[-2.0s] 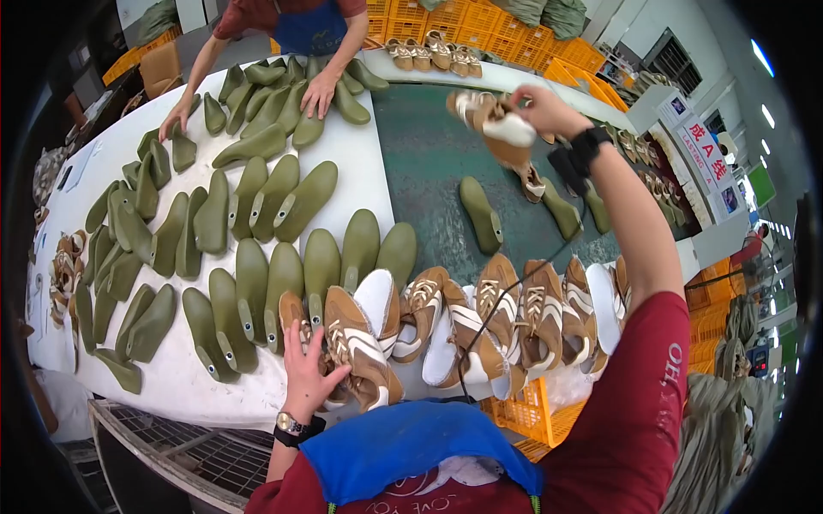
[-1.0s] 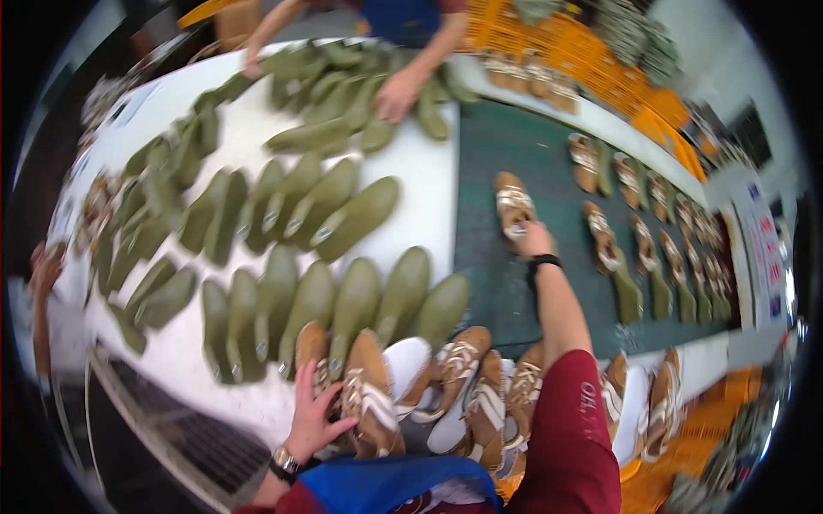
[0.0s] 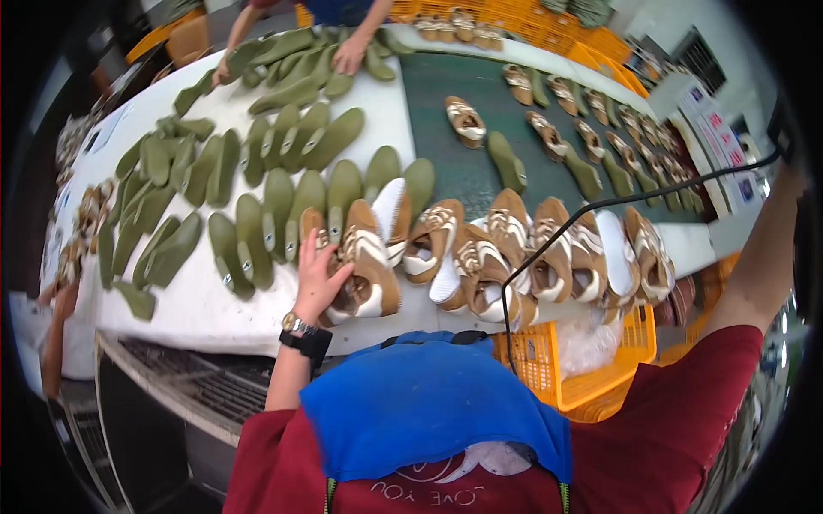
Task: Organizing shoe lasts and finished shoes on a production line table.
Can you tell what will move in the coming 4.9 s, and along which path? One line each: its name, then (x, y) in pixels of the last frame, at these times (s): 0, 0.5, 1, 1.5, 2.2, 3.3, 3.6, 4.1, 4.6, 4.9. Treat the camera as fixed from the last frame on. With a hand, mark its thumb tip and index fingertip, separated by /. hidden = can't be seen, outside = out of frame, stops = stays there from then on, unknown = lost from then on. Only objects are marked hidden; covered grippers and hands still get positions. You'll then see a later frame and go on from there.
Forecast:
brown sneaker with white stripes: (366, 257) (366, 257) (366, 257) (366, 257) (364, 265) (417, 227) (410, 224) (397, 212) (406, 225) (407, 223)
brown sneaker with white stripes: (485, 272) (485, 272) (480, 263) (455, 262) (452, 272) stops
brown sneaker with white stripes: (432, 239) (432, 239) (432, 239) (423, 245) (411, 279) stops
left hand: (350, 266)/(336, 246) (365, 268)/(359, 231) (398, 258)/(395, 215) (426, 305)/(414, 292) (342, 279)/(325, 243) (401, 268)/(386, 220) (384, 250)/(379, 226) (375, 251)/(374, 232) (380, 239)/(377, 208) (403, 252)/(402, 240)

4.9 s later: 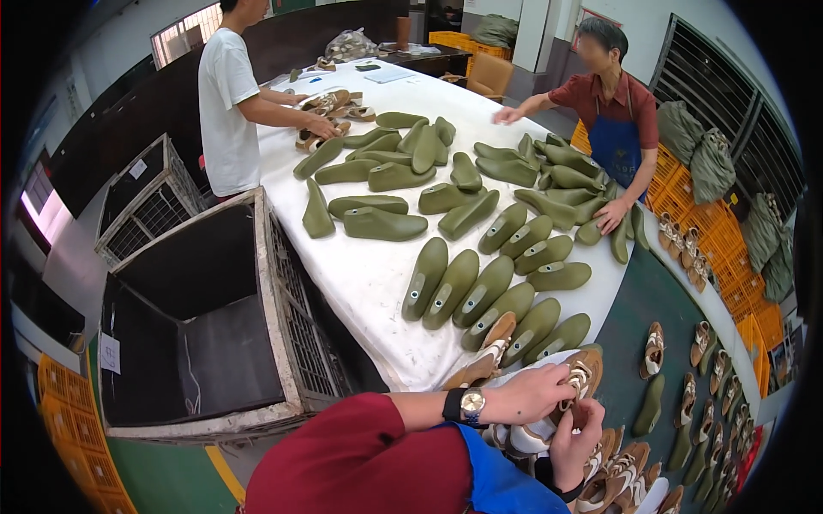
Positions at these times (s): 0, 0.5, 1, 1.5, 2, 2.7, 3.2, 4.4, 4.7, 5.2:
brown sneaker with white stripes: (570, 385) (567, 378) (581, 381) (620, 375) (613, 389) (624, 428) (617, 448) (624, 438) (630, 463) (622, 511)
green plastic shoe last: (563, 337) (563, 337) (563, 337) (563, 337) (563, 337) (563, 337) (566, 334) (593, 363) (601, 364) (611, 375)
brown sneaker with white stripes: (484, 355) (484, 355) (484, 355) (484, 355) (483, 356) (453, 362) stops
left hand: (556, 403)/(565, 397) (554, 397)/(570, 386) (550, 387)/(564, 375) (541, 361)/(552, 344) (511, 355)/(514, 336) (542, 332)/(548, 325) (553, 344)/(562, 332) (599, 372)/(594, 368) (592, 369)/(608, 360) (553, 443)/(588, 444)
right hand: (569, 413)/(577, 403) (575, 420)/(572, 400) (562, 425)/(559, 418) (523, 428)/(544, 405) (575, 437)/(593, 433) (570, 472)/(589, 472) (546, 474)/(559, 478) (546, 466)/(556, 468) (545, 455)/(555, 455) (557, 449)/(576, 443)

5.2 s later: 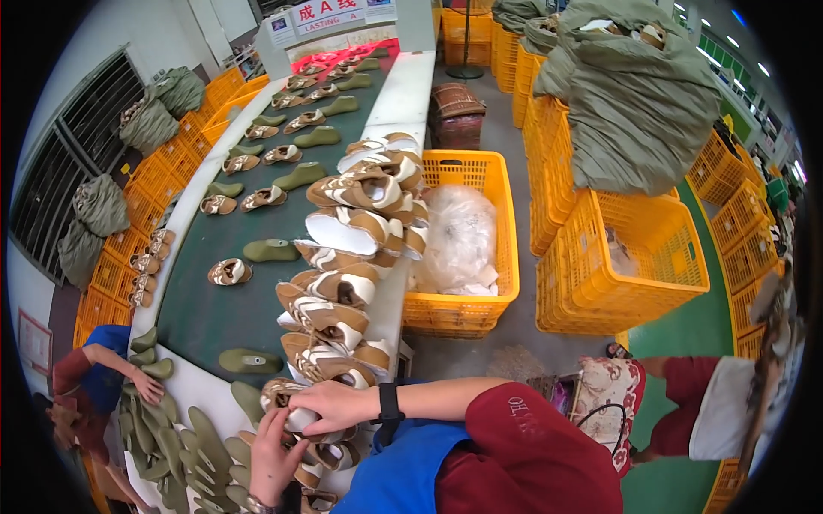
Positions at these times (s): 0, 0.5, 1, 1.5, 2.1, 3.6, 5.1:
brown sneaker with white stripes: (291, 403) (250, 393) (198, 349) (198, 357) (205, 351) (203, 345) (203, 345)
brown sneaker with white stripes: (334, 482) (334, 482) (334, 482) hidden hidden (288, 487) (281, 399)
left hand: (306, 445)/(286, 412) (258, 438)/(238, 427) (211, 377)/(192, 371) (217, 363)/(207, 363) (229, 361)/(217, 360) (291, 513)/(281, 513) (276, 451)/(261, 436)
right hand: (310, 433)/(296, 412) (310, 417)/(293, 399) (377, 353)/(367, 346) (381, 327)/(374, 321) (372, 332)/(365, 328) (327, 429)/(309, 429) (273, 426)/(260, 426)

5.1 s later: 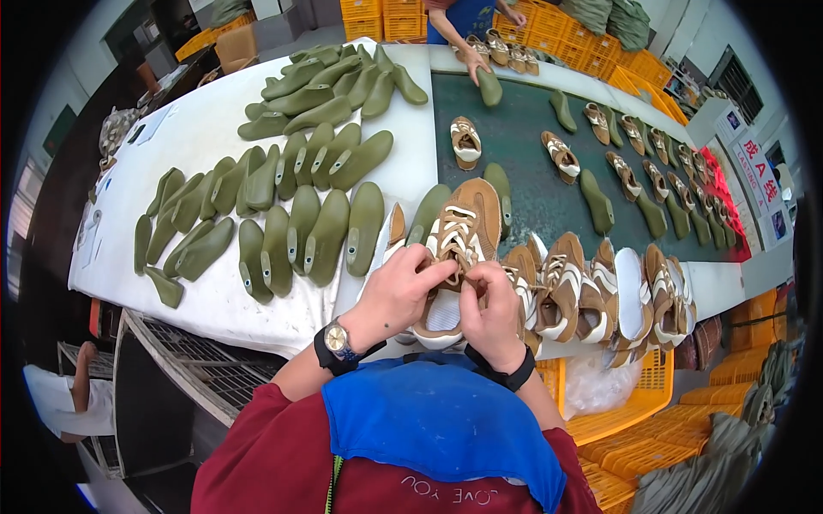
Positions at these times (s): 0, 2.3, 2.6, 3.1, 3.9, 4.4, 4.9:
brown sneaker with white stripes: (458, 254) (460, 288) (443, 287) (432, 276) (515, 286) (492, 293) (499, 295)
brown sneaker with white underside: (390, 242) (390, 242) (390, 242) (399, 250) (438, 286) (421, 276) (421, 276)
left hand: (429, 284)/(449, 268) (341, 247)/(323, 245) (344, 246)/(322, 240) (407, 287)/(390, 259) (401, 302)/(408, 302) (401, 248)/(401, 221) (417, 228)/(424, 204)
right hand: (469, 284)/(471, 272) (468, 313)/(478, 294) (453, 306)/(460, 286) (455, 288)/(463, 270) (512, 338)/(527, 325) (479, 349)/(494, 337) (474, 353)/(490, 344)

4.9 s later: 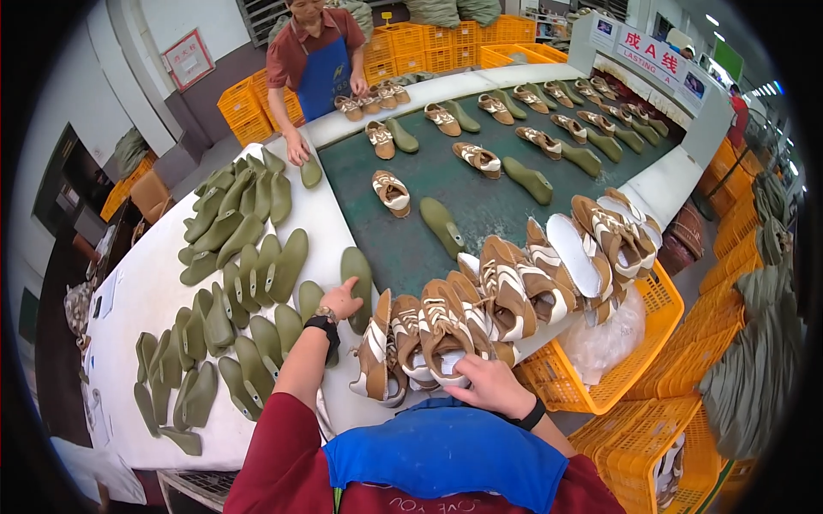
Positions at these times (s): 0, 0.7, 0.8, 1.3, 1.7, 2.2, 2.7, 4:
brown sneaker with white stripes: (445, 330) (450, 298) (458, 311) (464, 335) (461, 335) (465, 329) (456, 299) (479, 309)
green plastic shoe last: (356, 285) (346, 279) (344, 281) (344, 282) (350, 261) (379, 255) (390, 250) (390, 250)
left hand: (360, 303)/(356, 279) (349, 287)/(341, 268) (347, 288)/(340, 269) (346, 289)/(340, 271) (350, 264)/(346, 254) (386, 263)/(381, 254) (380, 292)/(380, 262) (470, 344)/(462, 322)
right hand: (449, 390)/(460, 375) (458, 376)/(465, 362) (476, 357)/(480, 347) (485, 354)/(486, 364) (488, 365)/(492, 362) (490, 359)/(499, 359) (474, 354)/(483, 345) (489, 344)/(485, 331)

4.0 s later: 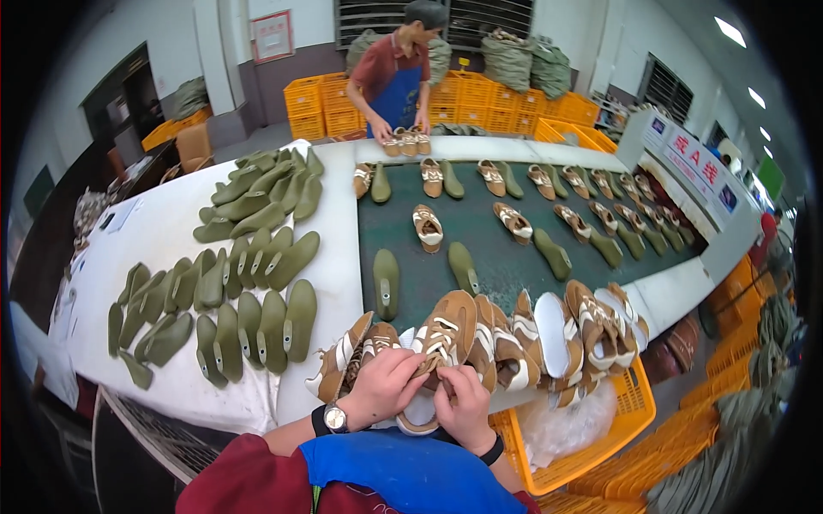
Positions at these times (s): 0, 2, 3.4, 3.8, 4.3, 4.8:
brown sneaker with white stripes: (441, 350) (388, 345) (403, 323) (346, 228) (372, 234) (357, 238)
left hand: (422, 378)/(421, 356) (398, 379)/(402, 367) (401, 409)/(408, 379) (362, 248)/(358, 240) (382, 266)/(376, 255) (298, 350)/(279, 332)
right hand: (440, 385)/(440, 371) (423, 388)/(410, 372) (441, 357)/(442, 332) (477, 366)/(480, 346) (501, 397)/(500, 388) (443, 383)/(438, 375)

